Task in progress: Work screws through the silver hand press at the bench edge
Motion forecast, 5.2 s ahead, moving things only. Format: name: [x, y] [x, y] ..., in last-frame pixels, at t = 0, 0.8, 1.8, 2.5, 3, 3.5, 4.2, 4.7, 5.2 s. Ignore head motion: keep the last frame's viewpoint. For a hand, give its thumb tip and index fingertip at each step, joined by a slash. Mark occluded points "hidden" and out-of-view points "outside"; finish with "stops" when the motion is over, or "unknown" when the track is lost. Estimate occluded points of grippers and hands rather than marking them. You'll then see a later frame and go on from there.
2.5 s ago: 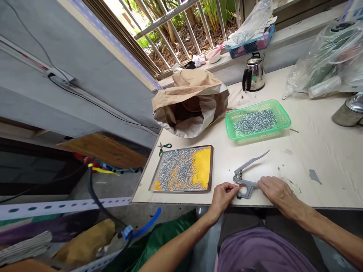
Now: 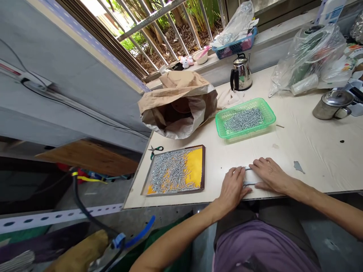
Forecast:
silver hand press: [247, 180] [238, 174] [233, 177] [235, 181] [236, 180] [238, 180] [239, 182] [245, 179] [248, 177]
left hand: [248, 186]/[245, 171] [255, 184]/[257, 174] [250, 191]/[250, 186] [188, 170]/[191, 173] [231, 183]/[228, 186] [236, 185]/[231, 190] [237, 189]/[232, 195] [245, 187]/[243, 171] [250, 182]/[251, 174]
right hand: [256, 183]/[252, 170] [256, 174]/[252, 162] [213, 162]/[209, 163] [249, 182]/[248, 181] [256, 180]/[252, 187] [257, 179]/[252, 186] [251, 185]/[242, 158] [253, 184]/[250, 172] [256, 178]/[254, 177]

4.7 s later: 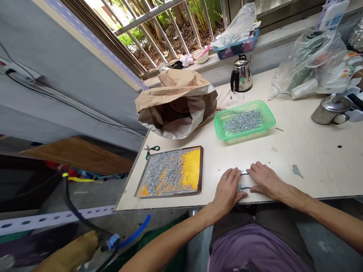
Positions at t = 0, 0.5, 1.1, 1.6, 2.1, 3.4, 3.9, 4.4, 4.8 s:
silver hand press: [244, 182] [247, 180] [231, 176] [228, 183] [228, 180] [237, 182] [236, 186] [239, 182] [246, 179]
left hand: [244, 191]/[242, 174] [249, 185]/[250, 177] [247, 185]/[253, 179] [249, 196]/[256, 190] [184, 176]/[186, 180] [232, 188]/[224, 192] [233, 194]/[225, 200] [239, 189]/[237, 177] [246, 185]/[246, 177]
right hand: [252, 188]/[249, 175] [255, 181]/[253, 180] [252, 171]/[250, 164] [228, 172]/[229, 176] [228, 140]/[225, 140] [252, 181]/[250, 185] [248, 187]/[239, 162] [249, 187]/[245, 173] [254, 180]/[250, 178]

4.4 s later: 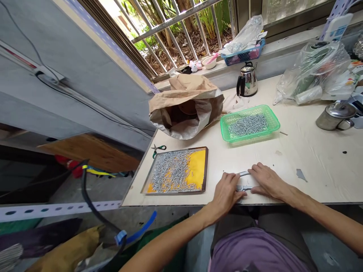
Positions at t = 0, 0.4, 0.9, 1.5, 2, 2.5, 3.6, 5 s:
silver hand press: [243, 184] [250, 181] [237, 180] [235, 181] [232, 184] [236, 183] [239, 188] [250, 184]
left hand: [243, 191]/[241, 179] [249, 187]/[250, 179] [254, 191]/[257, 181] [262, 199]/[262, 183] [197, 171]/[199, 174] [192, 172]/[195, 174] [236, 196]/[228, 200] [248, 185]/[247, 183]
right hand: [253, 190]/[249, 175] [258, 182]/[253, 181] [257, 173]/[254, 168] [229, 184]/[231, 190] [239, 131]/[237, 126] [249, 184]/[247, 186] [250, 190]/[246, 181] [259, 179]/[257, 183]

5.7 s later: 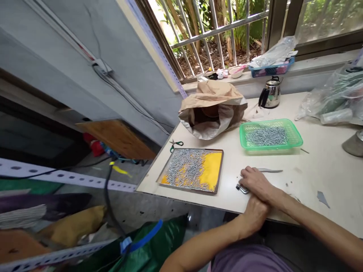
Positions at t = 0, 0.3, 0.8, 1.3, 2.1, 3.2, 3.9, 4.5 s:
silver hand press: [250, 184] [248, 183] [248, 181] [255, 188] [256, 198] [267, 195] [257, 190] [247, 191]
small silver screw: hidden hidden hidden [243, 191] [246, 203] hidden [247, 189] hidden
left hand: [270, 202]/[274, 201] [247, 195]/[249, 194] [199, 169]/[202, 173] [241, 189]/[240, 192] [253, 205]/[243, 209] [266, 202]/[266, 185] [249, 186]/[248, 184] [240, 201]/[242, 202]
right hand: [246, 179]/[246, 182] [241, 166]/[241, 169] [258, 183]/[257, 184] [269, 190]/[264, 196] [264, 200]/[260, 183] [272, 200]/[269, 185] [269, 193]/[264, 178] [242, 187]/[239, 192]

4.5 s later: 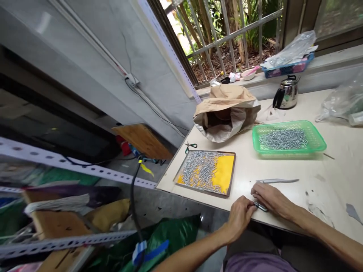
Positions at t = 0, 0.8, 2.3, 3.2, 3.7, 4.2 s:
silver hand press: [261, 196] [268, 197] [269, 205] [280, 205] [282, 197] [266, 191]
left hand: [253, 207]/[255, 208] [229, 180]/[230, 182] [264, 212]/[257, 214] [280, 214]/[282, 196] [284, 199]/[284, 196] [290, 212]/[294, 211]
right hand: [256, 192]/[252, 197] [285, 201]/[280, 206] [280, 181]/[279, 184] [290, 216]/[284, 194] [293, 198]/[292, 201] [291, 176]/[290, 179]

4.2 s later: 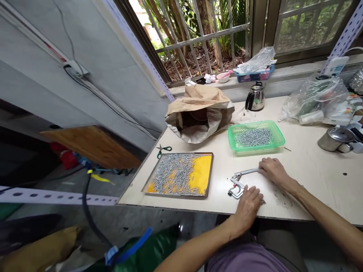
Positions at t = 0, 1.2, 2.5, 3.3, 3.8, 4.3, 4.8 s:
silver hand press: [241, 185] [240, 186] [248, 190] [247, 196] [258, 192] [248, 184] [247, 192]
small silver screw: hidden hidden [241, 193] [239, 203] hidden hidden hidden
left hand: [261, 201]/[264, 199] [198, 176]/[200, 179] [243, 194]/[235, 199] [241, 202]/[235, 208] [261, 200]/[263, 182] [263, 198]/[265, 189] [275, 219]/[277, 209]
right hand: [261, 169]/[261, 171] [249, 190]/[249, 191] [264, 193]/[258, 196] [259, 201]/[256, 182] [268, 199]/[263, 184] [267, 195]/[263, 178] [247, 182]/[246, 186]

